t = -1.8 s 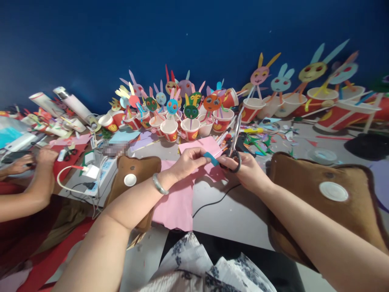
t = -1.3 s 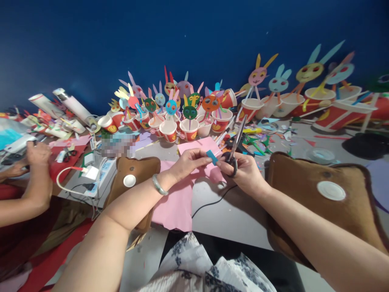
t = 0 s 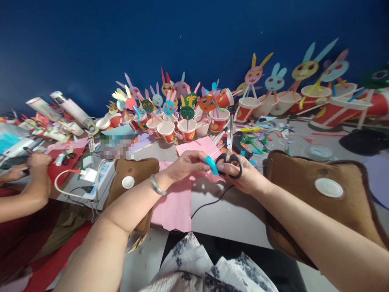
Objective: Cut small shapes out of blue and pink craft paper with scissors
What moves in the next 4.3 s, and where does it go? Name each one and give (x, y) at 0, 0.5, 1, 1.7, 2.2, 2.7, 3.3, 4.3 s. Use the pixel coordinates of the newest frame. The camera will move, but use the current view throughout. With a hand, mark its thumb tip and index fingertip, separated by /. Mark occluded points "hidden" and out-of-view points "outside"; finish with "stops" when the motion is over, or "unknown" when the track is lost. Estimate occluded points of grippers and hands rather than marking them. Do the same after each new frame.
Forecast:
right hand: (216, 165)/(220, 171) (217, 168)/(221, 174) (215, 170)/(217, 174) (211, 176)/(216, 176) (212, 174)/(216, 173) (212, 172)/(222, 171) (212, 169)/(224, 168) (212, 163)/(222, 165)

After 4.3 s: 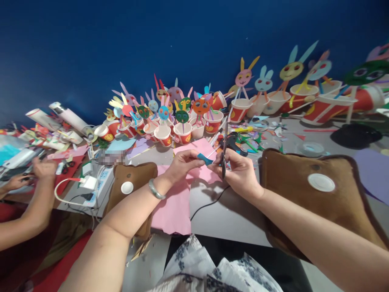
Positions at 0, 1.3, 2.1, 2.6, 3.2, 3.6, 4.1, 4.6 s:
black-handled scissors: (224, 152) (215, 155) (219, 150) (226, 147) (225, 148) (221, 149) (220, 149) (218, 152)
left hand: (206, 162)/(201, 160) (205, 166)/(207, 165) (207, 161)/(201, 164) (204, 155)/(199, 161) (205, 158)/(198, 158) (206, 159)/(202, 159) (205, 157)/(206, 161) (206, 159)/(209, 168)

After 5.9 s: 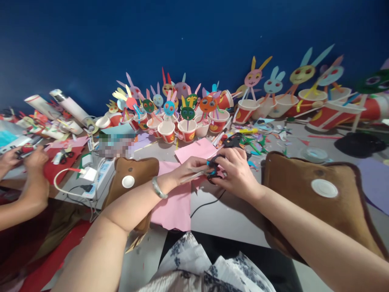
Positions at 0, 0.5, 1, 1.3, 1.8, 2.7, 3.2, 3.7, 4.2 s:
black-handled scissors: (214, 168) (217, 155) (232, 148) (225, 150) (224, 152) (222, 152) (223, 151) (212, 178) (212, 176)
small blue paper piece: (210, 165) (206, 160) (206, 157) (208, 160) (212, 160) stops
left hand: (219, 170)/(215, 173) (211, 160)/(214, 163) (211, 161)/(218, 154) (214, 165)/(218, 151) (216, 164)/(217, 165) (217, 163)/(212, 168) (218, 165)/(216, 169) (219, 163)/(210, 173) (221, 164)/(212, 173)
right hand: (212, 172)/(212, 165) (217, 161)/(223, 160) (213, 158)/(216, 160) (210, 161)/(213, 158) (217, 159)/(220, 163) (218, 160)/(219, 164) (220, 158)/(225, 163) (217, 172)/(214, 171) (221, 171)/(215, 171)

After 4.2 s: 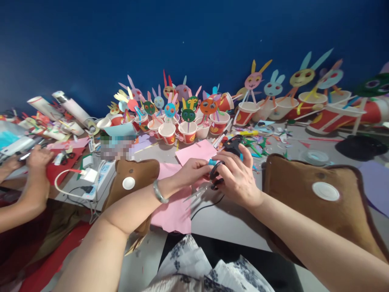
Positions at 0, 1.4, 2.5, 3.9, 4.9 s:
black-handled scissors: (212, 178) (240, 164) (231, 171) (232, 168) (247, 158)
small blue paper piece: (213, 163) (211, 175) hidden hidden (210, 166)
left hand: (221, 167)/(212, 176) (213, 174)/(208, 174) (208, 188)/(210, 189) (206, 186)/(206, 189) (213, 167)/(207, 169)
right hand: (221, 173)/(215, 173) (211, 170)/(215, 173) (216, 180)/(215, 179) (218, 177)/(215, 177) (215, 164)/(214, 164)

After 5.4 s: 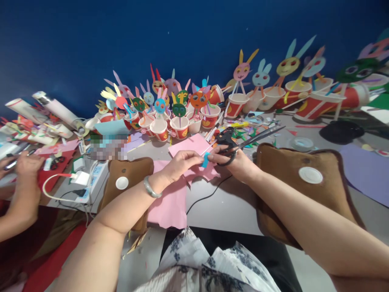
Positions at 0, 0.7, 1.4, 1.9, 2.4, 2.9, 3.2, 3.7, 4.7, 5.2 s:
black-handled scissors: (238, 148) (227, 169) (209, 175) (237, 150) (240, 148) (212, 159) (211, 160) (217, 142) (265, 122) (238, 135)
small blue paper piece: (205, 160) (201, 159) (205, 159) (205, 160) (205, 158) (210, 165) (207, 162) (190, 142) (192, 159) (190, 143)
pink paper sheet with scalloped cut edge: (193, 151) (193, 151) (193, 151) (193, 151) (193, 151) (193, 151) (193, 151) (193, 151) (223, 131) (234, 129)
left hand: (204, 158)/(203, 164) (204, 158)/(199, 162) (208, 163)/(202, 165) (209, 160)/(204, 164) (208, 159)/(203, 161) (211, 169)/(207, 168) (208, 164)/(204, 164) (194, 144)/(190, 146) (193, 162)/(192, 163) (194, 144)/(189, 147)
right hand: (206, 156)/(209, 158) (202, 165)/(205, 147) (209, 163)/(204, 158) (207, 153)/(207, 156) (211, 147)/(213, 155) (212, 169)/(219, 174) (207, 167)/(213, 173) (218, 151)/(225, 153) (253, 128)/(259, 126) unknown

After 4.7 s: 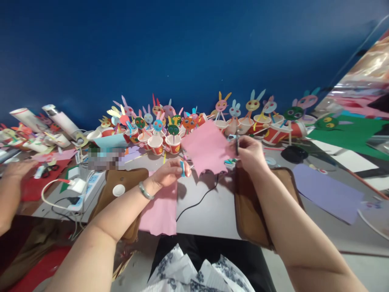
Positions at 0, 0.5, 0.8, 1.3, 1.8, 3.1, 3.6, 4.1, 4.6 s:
black-handled scissors: (236, 144) (218, 152) (207, 157) (206, 158) (206, 158) (194, 170) stops
small blue paper piece: (182, 168) (182, 156) (192, 166) (194, 169) (192, 167) (185, 159) stops
pink paper sheet with scalloped cut edge: (208, 148) (215, 147) (219, 147) stops
left hand: (183, 170)/(182, 172) (185, 157)/(181, 160) (193, 168)/(190, 171) (196, 172)/(191, 174) (192, 167)/(189, 170) (186, 161)/(183, 163) stops

